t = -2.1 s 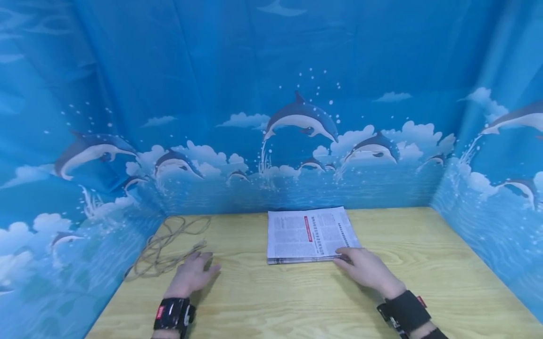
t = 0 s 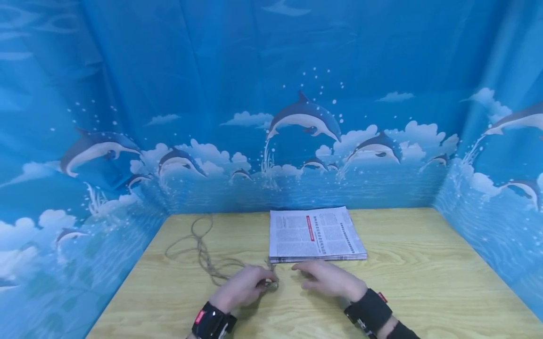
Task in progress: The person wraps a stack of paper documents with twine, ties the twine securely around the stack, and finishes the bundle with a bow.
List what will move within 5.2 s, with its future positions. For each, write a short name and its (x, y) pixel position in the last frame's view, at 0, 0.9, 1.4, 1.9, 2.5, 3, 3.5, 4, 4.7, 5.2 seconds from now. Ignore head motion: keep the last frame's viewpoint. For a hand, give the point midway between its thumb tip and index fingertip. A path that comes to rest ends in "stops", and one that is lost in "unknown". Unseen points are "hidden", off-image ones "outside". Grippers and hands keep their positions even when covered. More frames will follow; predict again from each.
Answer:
brown jute twine: (207, 261) (230, 252) (259, 261) (260, 264) (251, 265) (263, 267) (270, 275) (273, 274) (290, 278) (309, 276)
left hand: (273, 285) (253, 277) (199, 254) (184, 247) (238, 274) (195, 253) (169, 253) (218, 256) (250, 274) (182, 246)
right hand: (295, 276) (331, 264) (407, 246) (413, 237) (335, 284) (383, 254) (427, 241) (357, 263) (376, 250) (425, 255)

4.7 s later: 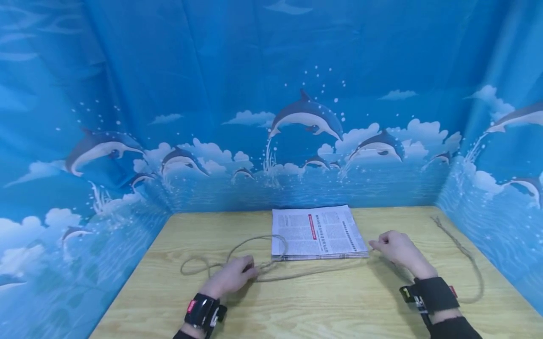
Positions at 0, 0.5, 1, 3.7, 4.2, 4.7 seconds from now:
brown jute twine: (293, 276) (312, 274) (313, 275) (318, 278) (316, 274) (315, 273)
left hand: (252, 272) (185, 244) (199, 248) (214, 278) (206, 277) (202, 275)
right hand: (378, 248) (427, 253) unknown

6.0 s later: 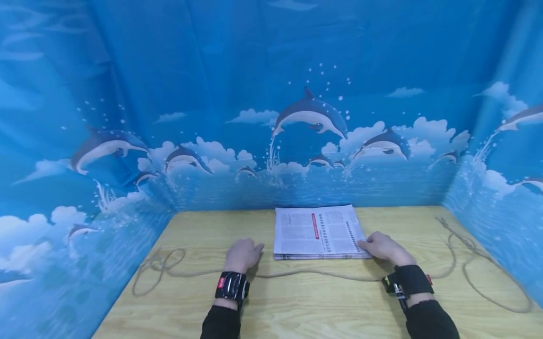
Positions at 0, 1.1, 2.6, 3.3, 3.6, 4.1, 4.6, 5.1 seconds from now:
stack of newspapers: (321, 233) (311, 234) (311, 227) (328, 226) (328, 230) (321, 242) (314, 261) (312, 266)
left hand: (258, 252) (272, 248) (290, 231) (315, 246) (289, 223) (284, 232) (282, 257) (279, 263)
right hand: (362, 247) (350, 249) (325, 242) (342, 227) (350, 227) (339, 238) (336, 252) (341, 259)

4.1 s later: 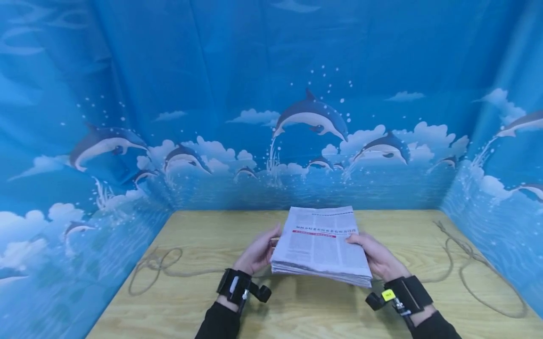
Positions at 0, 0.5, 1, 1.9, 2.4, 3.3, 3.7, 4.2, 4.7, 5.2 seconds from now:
brown jute twine: (263, 277) (263, 277) (263, 277) (263, 277) (210, 277) (269, 260) (268, 258) stops
stack of newspapers: (321, 242) (313, 261) (311, 266) (311, 268) (312, 264) (308, 267) stops
left hand: (284, 232) (281, 257) (278, 263) (265, 280) (270, 270) (271, 258) (267, 255) (267, 252) (266, 253) (261, 251)
right hand: (339, 238) (335, 252) (339, 259) (346, 274) (344, 258) (343, 252) (343, 253) (341, 249) (344, 255) (345, 255)

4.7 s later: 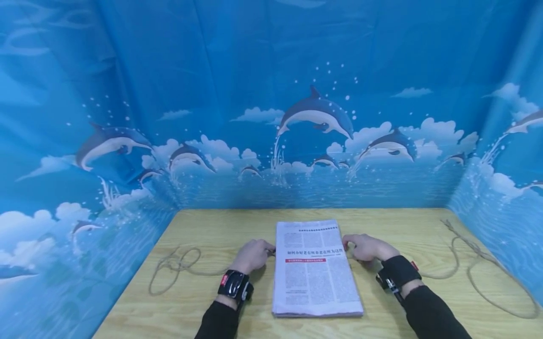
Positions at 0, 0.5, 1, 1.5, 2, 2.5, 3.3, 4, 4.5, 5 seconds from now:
brown jute twine: (272, 254) (271, 255) (268, 251) (271, 247) (356, 255) (353, 251) (329, 240) (332, 236) (336, 233) (339, 231)
left hand: (271, 252) (266, 250) (244, 247) (258, 218) (288, 190) (315, 178) (325, 175) (332, 192) (343, 192) (347, 214)
right hand: (350, 255) (350, 255) (362, 253) (367, 217) (383, 207) (355, 203) (358, 200) (363, 197) (351, 207) (349, 207)

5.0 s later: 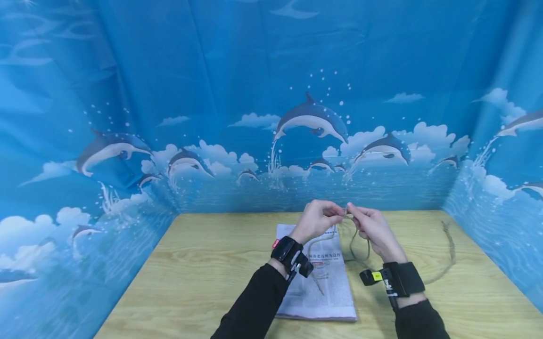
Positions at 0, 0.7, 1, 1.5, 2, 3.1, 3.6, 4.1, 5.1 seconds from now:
brown jute twine: (334, 233) (336, 232) (339, 231) (336, 235) (332, 234) (314, 234) (311, 238) (310, 242) (309, 246)
left hand: (342, 216) (337, 221) (331, 227) (325, 240) (322, 221) (260, 206) (201, 218) (207, 238) (280, 247)
right hand: (344, 209) (347, 211) (348, 207) (357, 201) (356, 205) (395, 196) (449, 187) (419, 218) (336, 247)

